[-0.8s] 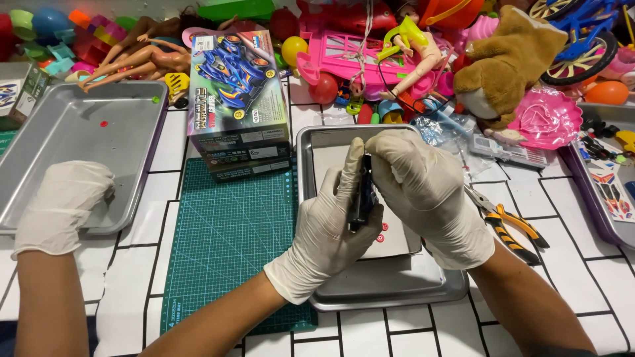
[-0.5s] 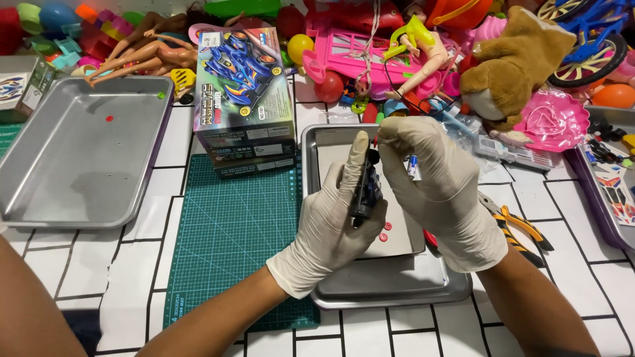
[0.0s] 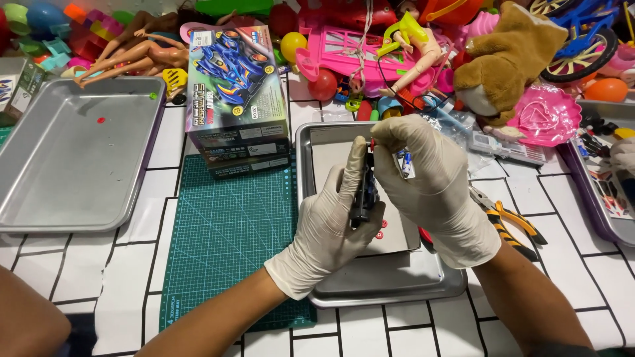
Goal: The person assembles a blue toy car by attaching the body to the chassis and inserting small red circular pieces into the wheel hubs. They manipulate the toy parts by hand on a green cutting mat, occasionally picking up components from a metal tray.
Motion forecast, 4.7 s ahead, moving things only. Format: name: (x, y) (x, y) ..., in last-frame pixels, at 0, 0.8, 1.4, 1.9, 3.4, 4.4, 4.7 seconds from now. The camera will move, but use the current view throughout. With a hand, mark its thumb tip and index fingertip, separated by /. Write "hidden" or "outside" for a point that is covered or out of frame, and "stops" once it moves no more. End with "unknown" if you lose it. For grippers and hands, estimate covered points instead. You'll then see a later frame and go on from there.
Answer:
blue toy car: (364, 190) (328, 156) (328, 154) (325, 152) (334, 156) (326, 159) (322, 163)
small red circular piece: (372, 145) (306, 105) (311, 103) (310, 105) (325, 104) (303, 110) (299, 114)
left hand: (379, 206)/(357, 143) (339, 156)/(328, 150) (344, 159)/(332, 144) (340, 159)/(330, 141) (352, 162)/(341, 143) (361, 164)/(347, 144) (362, 162)/(364, 153)
right hand: (381, 139)/(379, 132) (374, 191)/(379, 184) (381, 169)/(382, 162) (375, 167)/(374, 160) (382, 168)/(377, 161) (379, 171)/(378, 159) (377, 172)/(376, 160)

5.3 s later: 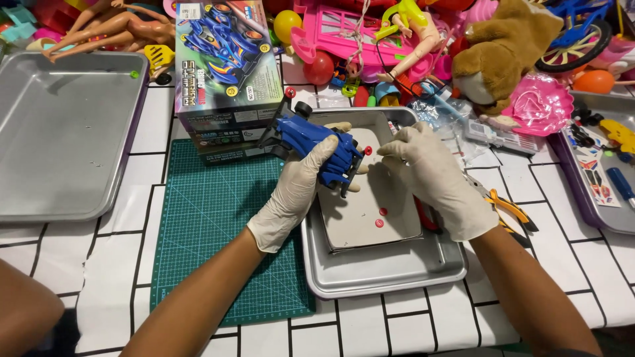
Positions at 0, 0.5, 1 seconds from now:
left hand: (343, 132)/(353, 149) (356, 151)/(353, 151) (356, 158)/(351, 155)

